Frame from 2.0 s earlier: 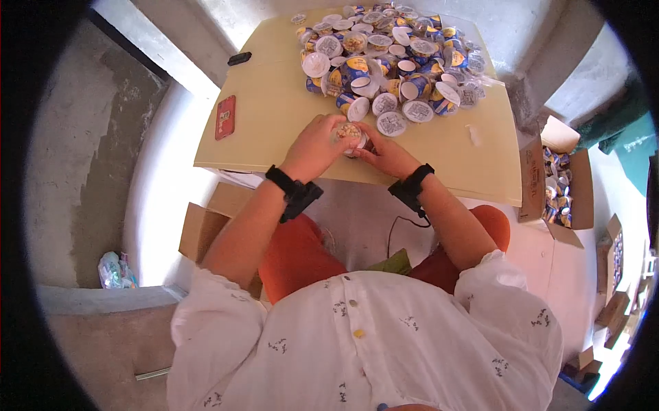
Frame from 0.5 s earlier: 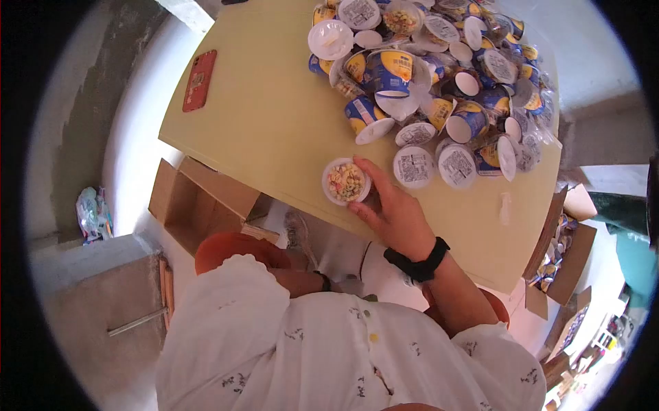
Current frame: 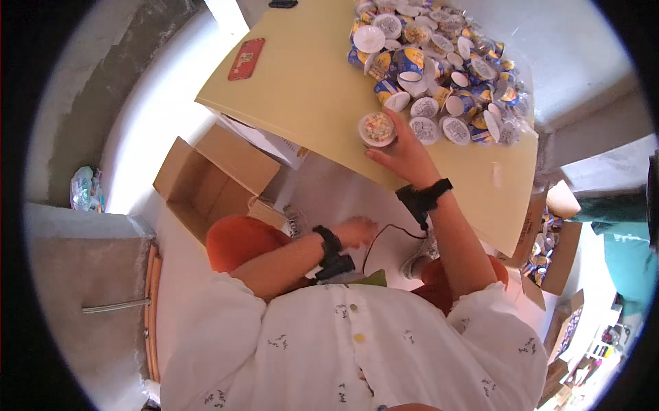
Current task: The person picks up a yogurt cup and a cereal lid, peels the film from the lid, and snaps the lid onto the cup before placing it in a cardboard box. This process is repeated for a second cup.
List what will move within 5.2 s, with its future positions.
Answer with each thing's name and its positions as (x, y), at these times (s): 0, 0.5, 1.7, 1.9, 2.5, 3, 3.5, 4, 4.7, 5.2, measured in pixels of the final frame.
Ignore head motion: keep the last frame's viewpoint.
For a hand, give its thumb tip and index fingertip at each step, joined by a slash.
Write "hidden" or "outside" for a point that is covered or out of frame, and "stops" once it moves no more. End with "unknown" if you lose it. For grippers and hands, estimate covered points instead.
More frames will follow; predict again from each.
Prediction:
yogurt cup with cereal lid: (378, 129) (300, 145) (246, 150) (244, 153) (219, 167) (237, 201) (262, 217) (262, 216) (236, 187) hidden
left hand: (376, 234)/(374, 234) (293, 140)/(303, 137) (261, 184)/(260, 187) (278, 181)/(281, 185) (213, 167)/(228, 171) (236, 200)/(241, 199) (261, 219)/(262, 216) (262, 219)/(262, 217) (251, 143)/(261, 143) (356, 92)/(358, 95)
right hand: (371, 149)/(389, 110) (302, 155)/(320, 119) (253, 171)/(255, 138) (248, 174)/(251, 141) (229, 181)/(224, 156) (242, 194)/(239, 178) (241, 184)/(240, 175) (243, 180)/(241, 173) (248, 139)/(244, 132) (430, 116)/(432, 103)

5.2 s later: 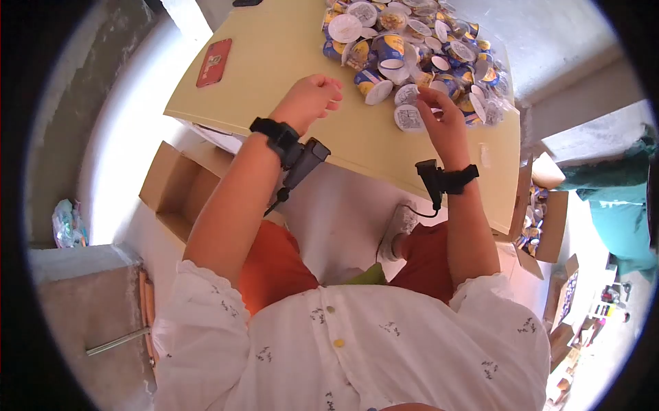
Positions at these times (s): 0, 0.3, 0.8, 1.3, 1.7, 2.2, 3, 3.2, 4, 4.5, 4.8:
blue and yellow yogurt cup: (373, 87) (374, 88) (368, 95) (362, 122) stops
small wrapped plastic spoon: (485, 155) (485, 155) (485, 155) (482, 152) (480, 149) (430, 99) (370, 112) (371, 114) (370, 118) hidden hidden
left hand: (339, 85)/(340, 88) (379, 92)/(359, 78) (366, 95)/(352, 95) (353, 114)/(349, 123) (352, 116)/(346, 124) (353, 117)/(348, 119) (357, 112)/(350, 116) (357, 111)/(350, 116) (357, 108)/(351, 114) stops
right hand: (418, 104)/(419, 91) (435, 119)/(439, 99) (427, 125)/(431, 106) (464, 121)/(470, 119) (478, 147)/(482, 141) (430, 107)/(431, 96) (371, 116)/(372, 109) (376, 115)/(377, 105) (375, 117)/(377, 104) (388, 111)/(387, 102) (397, 117)/(400, 103)

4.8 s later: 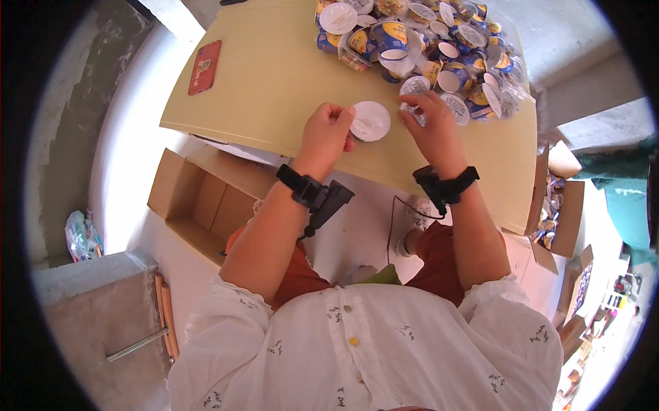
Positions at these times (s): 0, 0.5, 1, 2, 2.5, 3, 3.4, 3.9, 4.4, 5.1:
clear cereal lid: (414, 112) (422, 116) (375, 111) (371, 118) (370, 118) (371, 117) (371, 118) (370, 117) (374, 117) (374, 121)
left hand: (353, 107)/(349, 116) (349, 105)/(347, 117) (388, 134)/(365, 84) (384, 139)/(361, 99) (381, 139)/(360, 100) (382, 139)/(363, 97) (383, 140)/(364, 98) (383, 141)/(365, 99) (386, 140)/(368, 92) (385, 144)/(372, 96)
right hand: (402, 115)/(404, 100) (415, 116)/(419, 110) (402, 100)/(392, 101) (388, 113)/(380, 106) (388, 112)/(378, 107) (389, 113)/(377, 105) (391, 113)/(377, 106) (390, 113)/(377, 104) (399, 110)/(376, 117) (400, 109)/(374, 115)

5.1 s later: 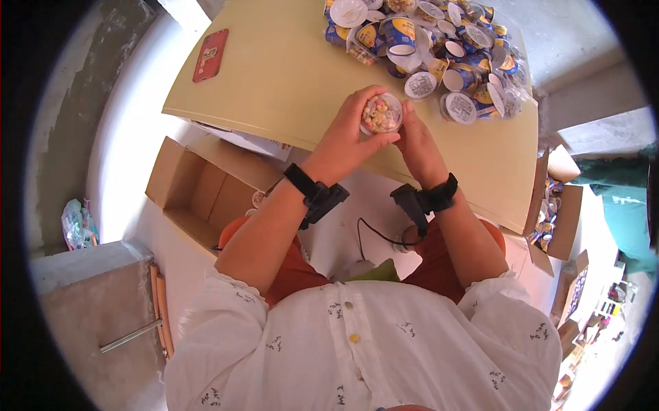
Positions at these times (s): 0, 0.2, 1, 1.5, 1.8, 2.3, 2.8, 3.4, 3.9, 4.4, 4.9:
yogurt cup with cereal lid: hidden hidden hidden hidden hidden (246, 220) (246, 220) (246, 220) (246, 220) (249, 217) (262, 215)
blue and yellow yogurt cup: (381, 117) (377, 115) (388, 113) (344, 124) (253, 144) (196, 196) (194, 207) (209, 215) (211, 210) (218, 198) (218, 196)
clear cereal lid: (381, 113) (377, 112) (388, 110) (344, 120) (252, 140) (195, 195) (194, 206) (208, 214) (211, 209) (218, 198) (218, 196)
left hand: (391, 136)/(381, 88) (387, 127)/(368, 75) (364, 96)/(379, 86) (335, 111)/(342, 110) (227, 138)/(252, 131) (178, 195)/(200, 185) (180, 205)/(196, 197) (199, 213)/(209, 207) (193, 208)/(208, 202) (242, 226)/(247, 218) (258, 213)/(259, 214)
right hand: (407, 102)/(380, 108) (407, 99)/(380, 104) (414, 98)/(383, 101) (372, 99)/(338, 120) (278, 108)/(254, 141) (191, 171)/(209, 192) (187, 193)/(203, 198) (204, 205)/(210, 205) (207, 204)/(210, 201) (216, 193)/(220, 187) (216, 191)/(219, 184)

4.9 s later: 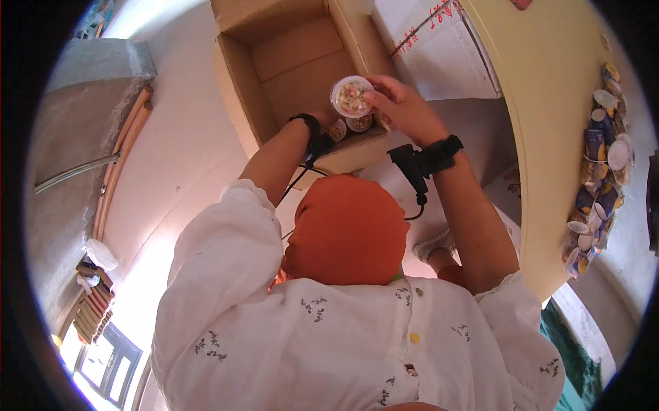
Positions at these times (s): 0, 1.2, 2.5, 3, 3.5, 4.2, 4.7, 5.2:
blue and yellow yogurt cup: (352, 98) (351, 97) (321, 123) (316, 137) (314, 136) (317, 139) hidden hidden
clear cereal lid: (352, 97) (351, 96) (321, 122) (316, 137) (314, 136) (317, 139) hidden hidden
left hand: (333, 123)/(330, 122) (335, 113)/(330, 108) (321, 120)/(322, 110) (303, 144)/(305, 136) (301, 145)/(309, 134) (323, 110)/(319, 107) (437, 119)/(428, 104) (597, 243)/(585, 217)
right hand: (364, 93)/(362, 82) (364, 95)/(362, 82) (352, 107)/(351, 99) (359, 98)/(355, 93) (354, 104)/(351, 103) (364, 107)/(360, 99) (497, 186)/(486, 159) (594, 249)/(601, 237)

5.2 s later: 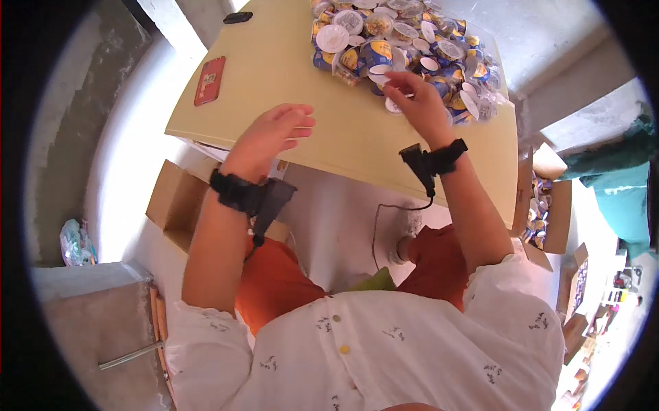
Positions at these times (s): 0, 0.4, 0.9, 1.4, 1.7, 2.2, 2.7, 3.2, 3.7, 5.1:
blue and yellow yogurt cup: (377, 55) (377, 55) (351, 86) (330, 102) (320, 111) (317, 111) (334, 121) (331, 121) (336, 121) (338, 126)
clear cereal lid: (436, 116) (436, 116) (436, 116) (436, 116) (436, 116) (436, 116) (436, 116) (436, 116) (436, 116) (358, 106)
left hand: (303, 110)/(309, 112) (341, 111)/(347, 116) (327, 89)/(340, 100) (327, 104)/(323, 102) (310, 114)/(315, 113) (305, 109)/(305, 105) (323, 118)/(328, 117) (317, 108)/(321, 121) (328, 117)/(326, 111) (328, 119)/(324, 114)
right hand: (384, 92)/(386, 78) (377, 66)/(382, 34) (357, 103)/(352, 67) (344, 134)/(338, 108) (396, 86)/(399, 69) (406, 77)/(407, 66) (424, 71)/(425, 66) (342, 116)/(341, 112) (359, 127)/(355, 118) (379, 95)/(367, 95)

